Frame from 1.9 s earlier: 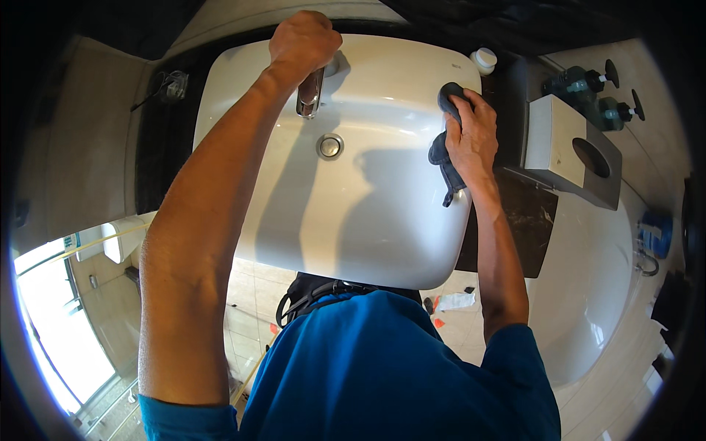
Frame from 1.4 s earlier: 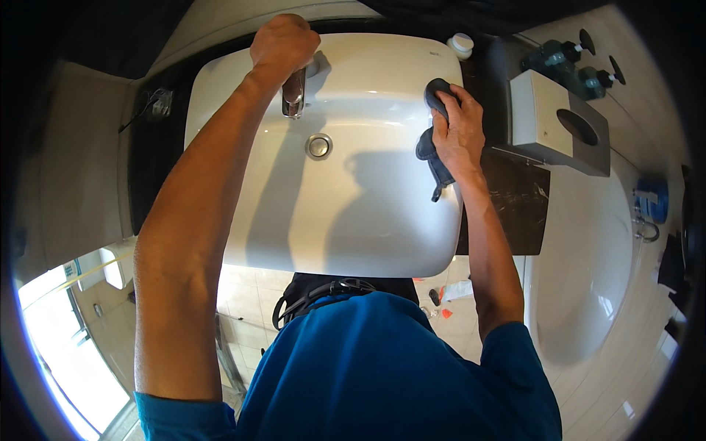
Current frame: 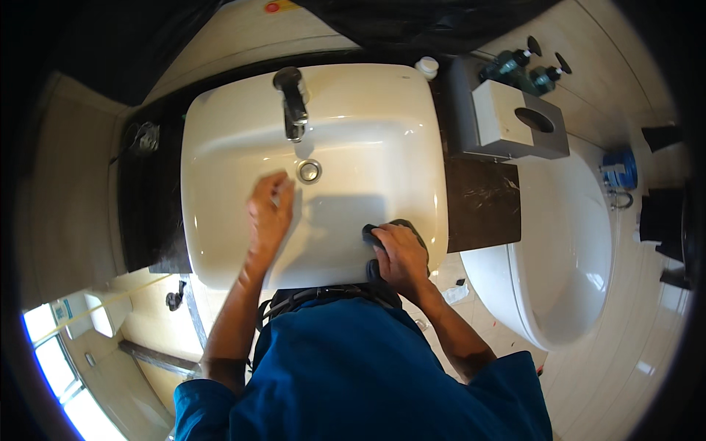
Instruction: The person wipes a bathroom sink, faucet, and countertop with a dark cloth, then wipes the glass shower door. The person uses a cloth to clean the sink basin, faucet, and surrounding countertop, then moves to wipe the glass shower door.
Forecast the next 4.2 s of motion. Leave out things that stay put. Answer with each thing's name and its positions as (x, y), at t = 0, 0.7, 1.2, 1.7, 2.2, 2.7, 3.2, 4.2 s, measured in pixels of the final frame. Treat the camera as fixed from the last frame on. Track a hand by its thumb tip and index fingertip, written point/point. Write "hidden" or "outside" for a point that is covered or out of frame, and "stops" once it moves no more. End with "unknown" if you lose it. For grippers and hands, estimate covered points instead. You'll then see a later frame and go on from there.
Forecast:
dark grey cleaning cloth: (386, 240) (347, 211) (324, 204) (316, 196) (323, 188) (328, 185) (328, 185) (339, 195)
left hand: (291, 187)/(284, 178) (261, 240)/(256, 232) (225, 202)/(219, 191) (231, 206)/(228, 197) (233, 201)/(230, 197) stops
right hand: (379, 247)/(377, 231) (345, 201)/(340, 193) (324, 193)/(317, 184) (314, 183)/(307, 172) (323, 177)/(316, 165) (329, 174)/(323, 163) (330, 172)/(322, 163) (340, 185)/(337, 176)

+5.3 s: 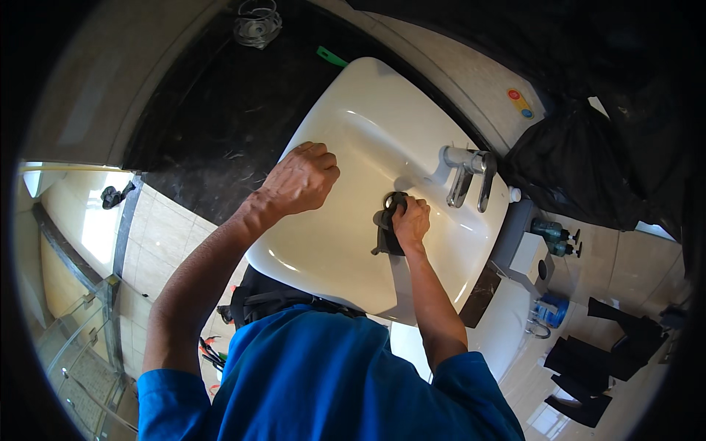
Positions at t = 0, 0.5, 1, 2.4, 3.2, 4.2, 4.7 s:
dark grey cleaning cloth: (389, 223) (386, 227) (379, 226) (374, 232) (386, 215) (387, 234) (452, 209)
right hand: (400, 206)/(404, 201) (396, 212)/(400, 205) (386, 214)/(388, 206) (379, 223)/(380, 213) (396, 197)/(397, 189) (399, 217)/(403, 211) (473, 178)/(471, 176)

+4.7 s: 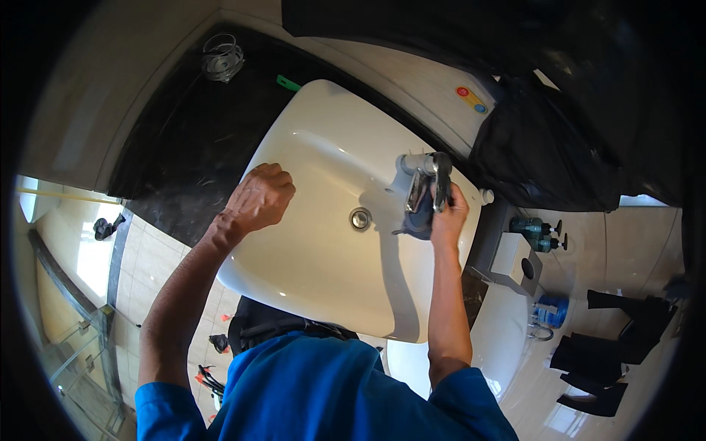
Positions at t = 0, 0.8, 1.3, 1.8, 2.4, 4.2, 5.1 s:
dark grey cleaning cloth: (420, 218) (419, 207) (414, 195) (401, 189) (406, 181) (388, 223) (407, 165)
left hand: (285, 193)/(282, 196) (405, 209)/(408, 195) (393, 215)/(403, 194) (375, 217)/(392, 191) (365, 215)/(382, 191) (381, 234)/(391, 207) (407, 178)/(400, 163)
right hand: (438, 185)/(436, 183) (431, 173)/(425, 169) (421, 176)/(421, 170) (407, 182)/(407, 173) (411, 174)/(414, 162) (392, 208)/(396, 193) (465, 168)/(461, 158)

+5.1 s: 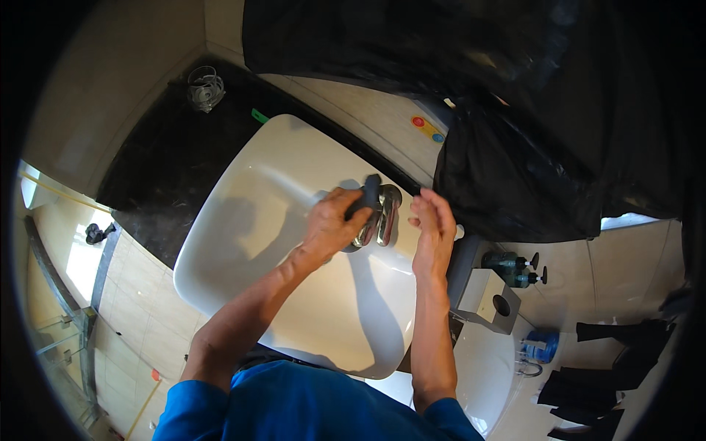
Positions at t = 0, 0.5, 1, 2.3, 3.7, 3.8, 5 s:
dark grey cleaning cloth: (365, 200) (370, 205) (377, 219) (378, 205) (359, 219) (357, 213) (196, 244)
left hand: (364, 212)/(359, 197) (373, 218)/(369, 208) (375, 237)/(375, 229) (378, 214)/(378, 204) (369, 203)/(371, 194) (369, 197)/(371, 187) (194, 221)/(183, 203)
right hand: (423, 202)/(421, 192) (390, 169)/(384, 168) (389, 168)/(386, 172) (399, 170)/(393, 176) (391, 161)/(388, 171) (389, 160)/(387, 170) (405, 149)/(410, 143)

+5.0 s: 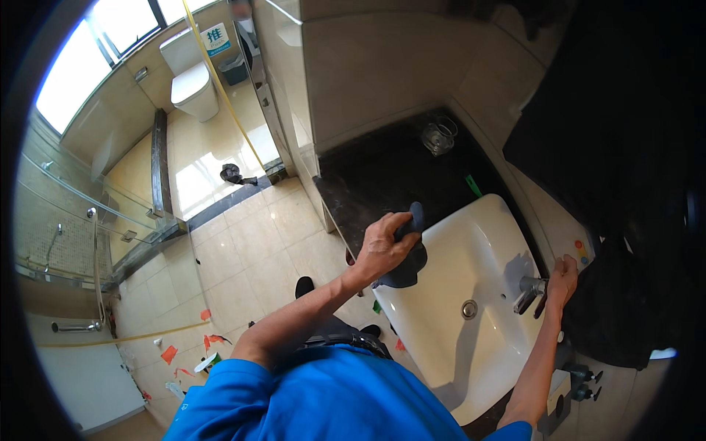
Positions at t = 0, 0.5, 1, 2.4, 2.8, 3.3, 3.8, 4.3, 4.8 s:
dark grey cleaning cloth: (406, 254) (355, 196) (336, 196) (341, 205) (359, 190) (371, 178) (374, 174) (382, 167) (377, 169)
left hand: (417, 236)/(411, 218) (370, 218)/(367, 196) (338, 226)/(347, 208) (324, 218)/(336, 206) (342, 213)/(354, 192) (355, 202)/(368, 182) (361, 202)/(377, 173) (371, 197)/(385, 172) (366, 200)/(378, 178)
right hand: (557, 259)/(560, 255) (366, 223)/(369, 215) (346, 203)/(346, 189) (344, 198)/(352, 189) (362, 186)/(368, 178) (373, 177)/(382, 169) (371, 177)/(382, 167) (378, 172)/(393, 160) (380, 172)/(389, 162)

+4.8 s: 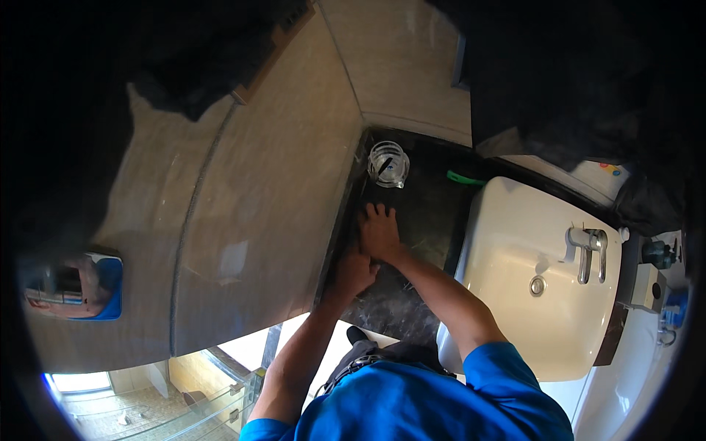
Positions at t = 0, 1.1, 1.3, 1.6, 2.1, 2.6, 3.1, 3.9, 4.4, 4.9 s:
dark grey cleaning cloth: (361, 234) (363, 230) (364, 223) (360, 262) (357, 283) (365, 223) (362, 245) (366, 245) (364, 231) (356, 286)
left hand: (377, 269)/(370, 240) (379, 268)/(371, 241) (379, 262)/(371, 235) (371, 291)/(363, 266) (373, 316)/(362, 296) (384, 263)/(376, 235) (375, 286)/(368, 257) (380, 279)/(374, 260) (378, 274)/(372, 263) (370, 321)/(360, 297)
right hand: (366, 235)/(364, 216) (366, 232)/(365, 211) (366, 228)/(365, 204) (364, 259)/(360, 236) (358, 284)/(356, 264) (367, 225)/(366, 203) (364, 249)/(363, 223) (368, 243)/(367, 223) (368, 235)/(367, 211) (357, 287)/(355, 266)

